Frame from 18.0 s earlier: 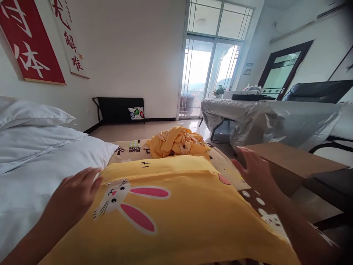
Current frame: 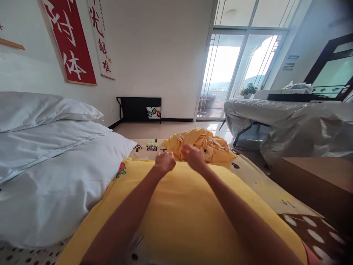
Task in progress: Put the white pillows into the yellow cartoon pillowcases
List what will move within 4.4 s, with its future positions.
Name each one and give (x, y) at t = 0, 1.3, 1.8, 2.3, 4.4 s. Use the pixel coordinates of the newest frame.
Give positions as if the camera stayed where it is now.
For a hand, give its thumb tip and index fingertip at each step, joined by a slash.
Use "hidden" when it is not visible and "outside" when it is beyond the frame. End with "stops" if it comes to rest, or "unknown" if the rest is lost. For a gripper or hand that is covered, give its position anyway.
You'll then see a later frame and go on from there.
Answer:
pillow in yellow rabbit pillowcase: (179, 213) hidden (182, 203) (182, 213) (183, 219)

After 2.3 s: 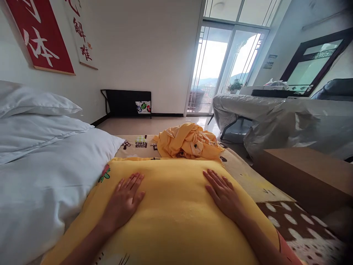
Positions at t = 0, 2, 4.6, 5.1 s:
pillow in yellow rabbit pillowcase: (172, 212) (172, 220) hidden (164, 193)
left hand: (141, 192)/(143, 176) (173, 245)/(177, 214) unknown
right hand: (208, 186)/(204, 172) (184, 263)/(182, 215) unknown

